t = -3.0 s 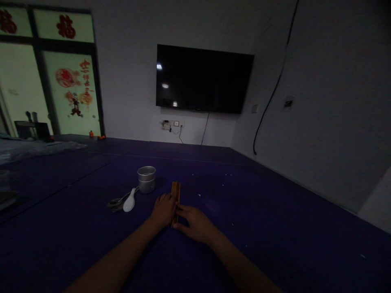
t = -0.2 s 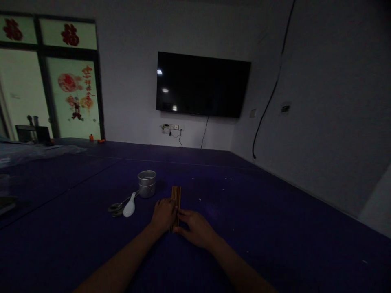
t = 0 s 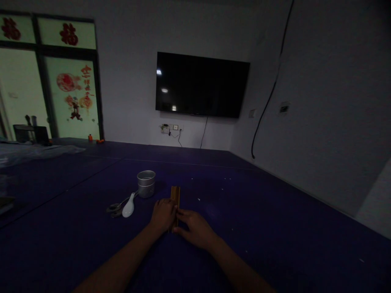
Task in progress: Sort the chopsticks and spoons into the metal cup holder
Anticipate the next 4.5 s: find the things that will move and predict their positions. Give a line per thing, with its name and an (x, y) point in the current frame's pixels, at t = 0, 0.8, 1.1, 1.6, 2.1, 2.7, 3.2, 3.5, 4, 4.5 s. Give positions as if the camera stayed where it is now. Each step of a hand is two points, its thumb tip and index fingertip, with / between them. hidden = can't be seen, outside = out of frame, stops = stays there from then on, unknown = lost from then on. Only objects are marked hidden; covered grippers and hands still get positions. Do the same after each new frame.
white ceramic soup spoon: (129, 207) (129, 207) (129, 203) (129, 196) (129, 190) (185, 205) (196, 197) (189, 208) (188, 210) (185, 212)
left hand: (176, 206)/(177, 206) (168, 204)/(167, 205) (138, 195)/(138, 194) (132, 198)/(128, 201) (132, 197)/(131, 200) (182, 210)/(181, 211) (181, 206)/(183, 204) (182, 212)/(185, 211) (179, 213)/(181, 215) (179, 213)/(180, 217)
right hand: (174, 233)/(170, 219) (175, 228)/(172, 217) (175, 226)/(172, 216) (177, 223)/(173, 215) unknown

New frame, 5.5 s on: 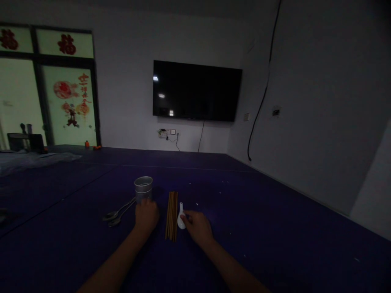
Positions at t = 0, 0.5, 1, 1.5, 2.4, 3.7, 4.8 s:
long metal spoon: (120, 210) (120, 210) (111, 217) (130, 200) (180, 209) (191, 213) (192, 213)
long metal spoon: (123, 213) (123, 213) (123, 213) (123, 213) (123, 213) (131, 199) (163, 190)
left hand: (154, 208)/(154, 211) (146, 206)/(145, 207) (129, 204)/(129, 205) (126, 206)/(127, 209) (175, 211)/(178, 207) (126, 206)/(126, 208) (151, 198)/(158, 193)
right hand: (182, 215)/(181, 216) (182, 216)/(181, 218) (182, 216)/(181, 217) (182, 215)/(181, 219) (183, 216)/(181, 204) (192, 224)/(191, 224) (188, 208)/(188, 198)

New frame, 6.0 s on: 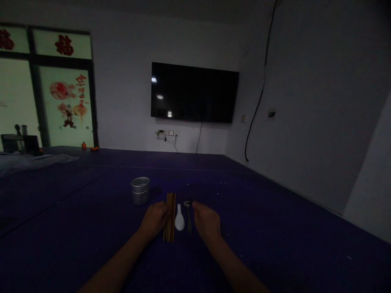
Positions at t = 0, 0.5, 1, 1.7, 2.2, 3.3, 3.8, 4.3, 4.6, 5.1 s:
metal cup holder: (141, 190) (141, 190) (141, 190) (141, 190) (141, 190) (141, 190) (141, 190) (140, 189) (149, 188) (188, 203)
left hand: (167, 212)/(170, 214) (168, 215)/(169, 216) (169, 215)/(170, 215) (178, 225)/(182, 211) (178, 226)/(181, 212) (172, 211)/(174, 200) (152, 200)/(152, 189) (146, 196)/(145, 185) (149, 197)/(153, 195) (178, 218)/(184, 208)
right hand: (196, 207)/(191, 208) (201, 217)/(197, 221) (196, 221)/(196, 221) (190, 221)/(191, 223) (189, 220)/(188, 212) (189, 219)/(187, 220) (186, 220)/(186, 224) (186, 220)/(186, 223) (187, 216)/(185, 211) (184, 212)/(197, 189)

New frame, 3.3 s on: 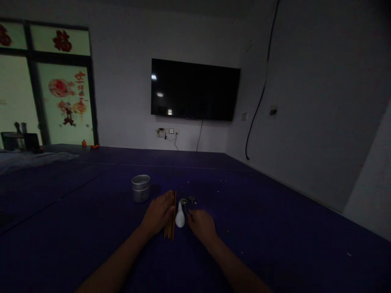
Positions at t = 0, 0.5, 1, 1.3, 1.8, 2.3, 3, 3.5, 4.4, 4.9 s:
metal cup holder: (141, 188) (141, 188) (141, 187) (150, 185) (189, 201) (209, 196) stops
left hand: (173, 209)/(175, 198) (152, 197)/(152, 186) (146, 194)/(146, 183) (150, 195)/(153, 192) (178, 215)/(185, 206) (168, 207)/(163, 216) (170, 211)/(165, 219) stops
right hand: (189, 216)/(188, 217) (187, 217)/(186, 221) (187, 217)/(186, 220) (188, 214)/(186, 208) (185, 210)/(197, 187) (201, 199)/(217, 188) (204, 198)/(214, 185) (178, 219)/(181, 226) (177, 221)/(178, 226) (173, 228)/(175, 231)

